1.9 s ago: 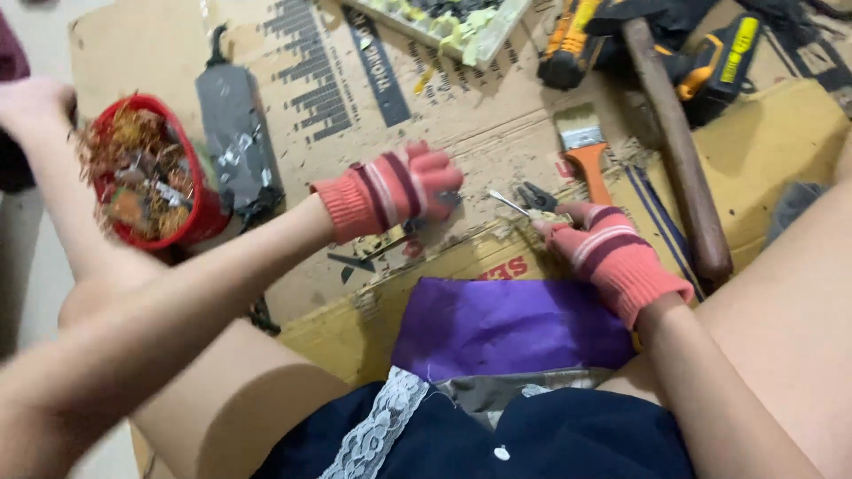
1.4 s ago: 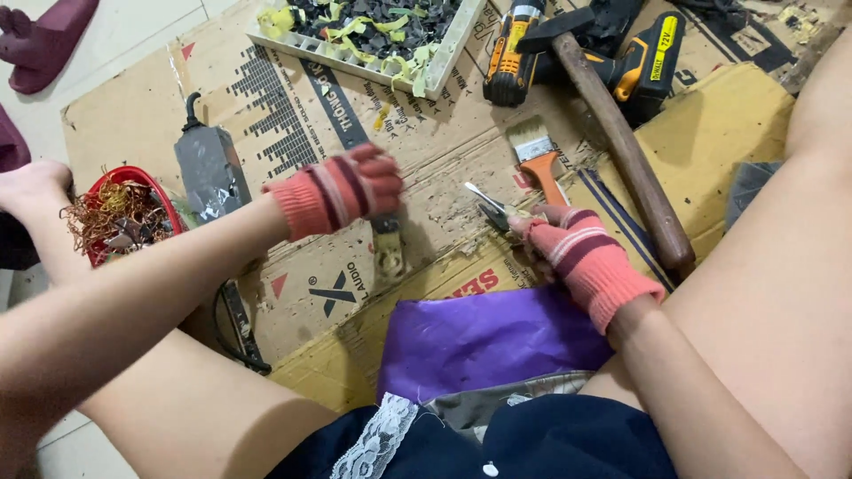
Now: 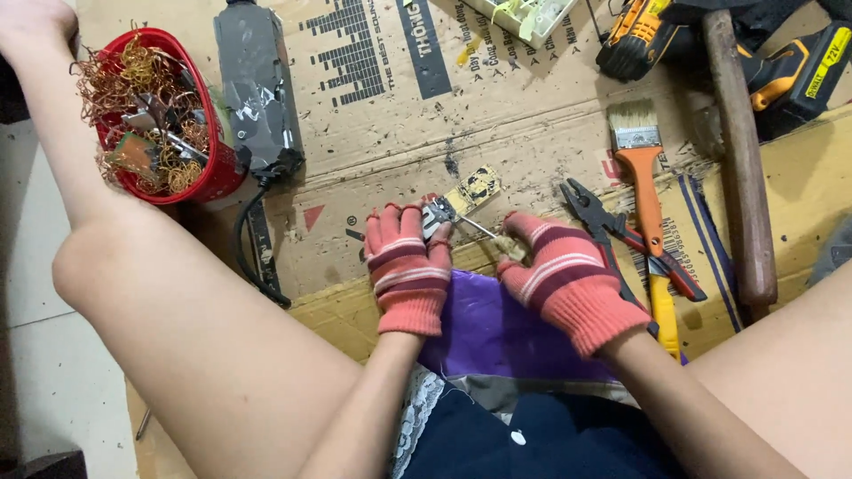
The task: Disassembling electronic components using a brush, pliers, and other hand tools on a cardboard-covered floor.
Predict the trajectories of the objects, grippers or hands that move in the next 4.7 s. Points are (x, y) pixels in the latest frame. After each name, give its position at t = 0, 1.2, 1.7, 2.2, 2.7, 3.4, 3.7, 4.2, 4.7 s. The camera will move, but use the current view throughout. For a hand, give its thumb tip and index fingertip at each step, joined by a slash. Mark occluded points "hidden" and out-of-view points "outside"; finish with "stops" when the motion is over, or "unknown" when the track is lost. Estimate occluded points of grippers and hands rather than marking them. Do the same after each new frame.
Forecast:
flat screwdriver with yellowish handle: (501, 241) (492, 226) (492, 231) (493, 224) (492, 229) (470, 196) (507, 150) (433, 140) (556, 84)
narrow yellowish circuit board: (457, 204) (461, 198) (461, 202) (459, 202) (458, 202) (446, 202) (450, 202) (436, 211) (454, 201)
right hand: (503, 263)/(501, 229) (518, 262)/(498, 237) (513, 259)/(496, 240) (519, 259)/(503, 234) (493, 231)/(494, 218) (472, 216)/(478, 195) (484, 193)/(497, 159) (424, 175)/(445, 157) (550, 121)/(572, 76)

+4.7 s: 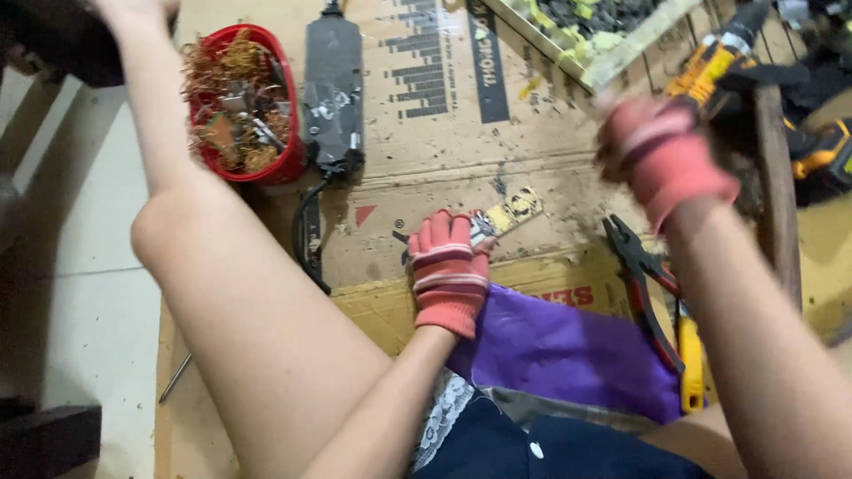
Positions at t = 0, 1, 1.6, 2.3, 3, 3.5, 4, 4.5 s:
flat screwdriver with yellowish handle: (608, 126) (534, 226) (497, 238) (572, 289) stops
narrow yellowish circuit board: (499, 220) (499, 216) (499, 218) (509, 231) (516, 165) (529, 193) (530, 217) (524, 233)
red and black pliers: (642, 277) (642, 277) (642, 277) (671, 306) outside outside outside outside
left hand: (488, 243)/(465, 223) (490, 245)/(466, 227) (490, 245)/(465, 227) (493, 249)/(467, 226) (495, 205)/(474, 182) (501, 221)/(494, 189) (503, 246)/(510, 198) (504, 269)/(499, 236)
right hand: (602, 158)/(627, 121) (549, 240)/(531, 224) (525, 265)/(522, 241) (624, 307)/(672, 283) (601, 368)/(561, 340) (601, 375)/(543, 333) (587, 370)/(548, 339) (572, 375)/(555, 352)

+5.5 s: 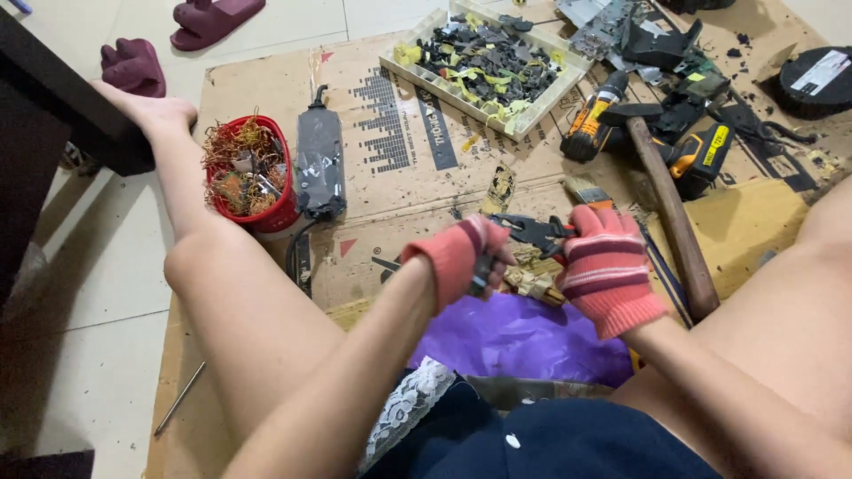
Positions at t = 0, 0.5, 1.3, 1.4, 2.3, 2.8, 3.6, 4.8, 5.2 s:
flat screwdriver with yellowish handle: (527, 282) (527, 282) (527, 282) (527, 282) (527, 282) (527, 282) (510, 283) (484, 264) (480, 258)
narrow yellowish circuit board: (494, 206) (436, 248) (435, 266) (437, 263) (417, 261) (411, 264) (433, 230) (453, 233) (451, 237)
red and black pliers: (547, 234) (575, 220) (293, 164) (287, 163) (316, 172) (427, 163) (614, 242) stops
left hand: (499, 249)/(506, 259) (471, 256)/(472, 260) (457, 294)/(486, 308) (483, 248)/(483, 265) (453, 254)/(461, 273) (461, 248)/(456, 262) (445, 260)/(421, 241) (415, 216)/(407, 235) (420, 220)/(410, 235)
right hand: (562, 259)/(576, 252) (565, 243)/(582, 240) (317, 188)/(316, 152) (298, 182)/(315, 139) (314, 185)/(340, 123) (429, 190)/(442, 189) (507, 294)/(530, 285) (488, 263)/(490, 254) (481, 257)/(481, 251)

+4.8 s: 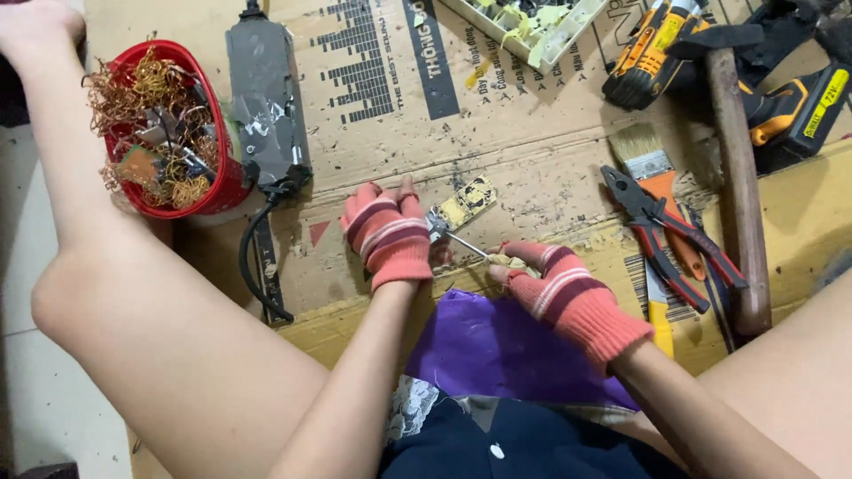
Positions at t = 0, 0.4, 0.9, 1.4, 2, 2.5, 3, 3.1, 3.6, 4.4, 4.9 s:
flat screwdriver with yellowish handle: (495, 259) (491, 252) (485, 262) (482, 265) (480, 241) (458, 258) (454, 249) (460, 250) (458, 246) (454, 248) (452, 239)
narrow yellowish circuit board: (455, 209) (453, 212) (456, 209) (456, 209) (453, 208) (454, 206) (454, 209) (453, 207) (448, 203) (458, 192) (441, 220)
left hand: (407, 190)/(398, 210) (413, 191)/(402, 209) (415, 189)/(406, 200) (419, 192)/(410, 200) (426, 190)/(416, 197) (435, 189)/(424, 193) (443, 188)/(432, 190) (444, 189)/(433, 189) (439, 193)/(429, 192) (466, 218)/(460, 212) (446, 194)/(445, 175)
right hand: (503, 275)/(503, 250) (494, 266)/(493, 246) (482, 281)/(479, 255) (474, 284)/(477, 259) (487, 257)/(480, 236) (451, 281)/(464, 248) (455, 293)/(459, 257) (460, 273)/(459, 251) (459, 268)/(462, 243) (466, 280)/(462, 245) (463, 277)/(460, 239)

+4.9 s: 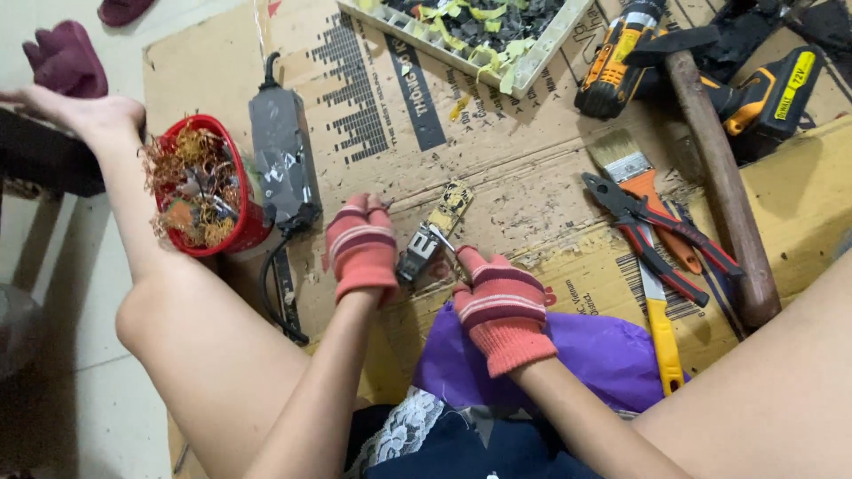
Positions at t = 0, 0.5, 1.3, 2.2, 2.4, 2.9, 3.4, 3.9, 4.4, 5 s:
flat screwdriver with yellowish handle: (455, 255) (459, 256) (467, 257) (487, 280) (480, 288) (483, 278) stops
narrow yellowish circuit board: (434, 233) (434, 233) (438, 227) (462, 246) (462, 248) (451, 231) stops
left hand: (431, 208)/(431, 192) (494, 39)/(480, 24) (422, 279)/(397, 262) (421, 214)/(419, 231) (417, 219)/(417, 236) (418, 248)/(407, 254) (415, 222)/(409, 241) stops
right hand: (462, 286)/(458, 253) (466, 286)/(463, 258) (469, 280)/(467, 250) (501, 287)/(494, 274) (490, 292)/(488, 278) (494, 285)/(491, 272) (492, 286)/(489, 273) (493, 286)/(490, 275) (490, 283)/(488, 271) (484, 279)/(483, 271)

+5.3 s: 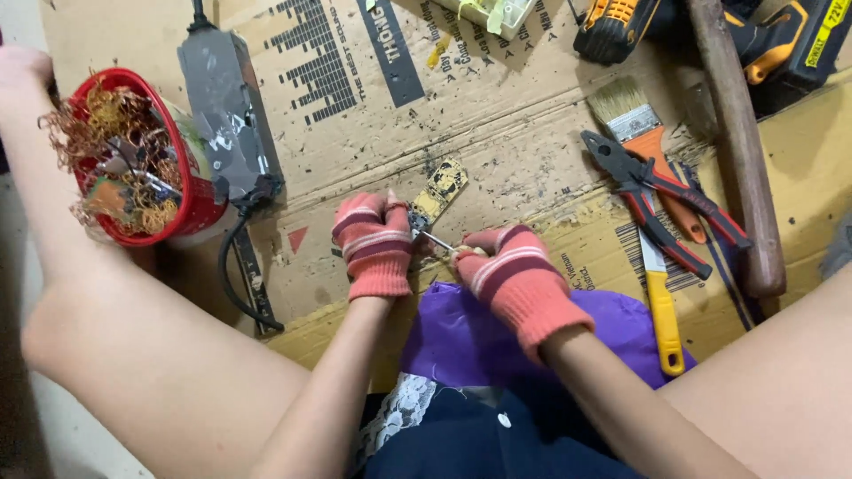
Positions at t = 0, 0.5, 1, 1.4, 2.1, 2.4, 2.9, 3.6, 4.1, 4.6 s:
flat screwdriver with yellowish handle: (459, 251) (439, 265) (442, 261) (454, 252) (435, 238) (451, 240) (422, 235) (483, 216) (525, 222) (526, 219)
left hand: (390, 195)/(395, 218) (393, 199)/(391, 221) (392, 199)/(390, 219) (391, 200)/(389, 220) (394, 198)/(391, 215) (396, 197)/(392, 213) (393, 196)/(390, 213) (396, 196)/(393, 217) (440, 227)/(431, 215) (426, 166)/(414, 165)
right hand: (454, 263)/(458, 252) (429, 288)/(442, 268) (436, 286)/(444, 268) (448, 270)/(452, 247) (458, 278)/(453, 249) (452, 251)/(455, 237) (428, 260)/(428, 248) (479, 232)/(490, 212) (520, 244)/(522, 222) (532, 233)/(534, 214)

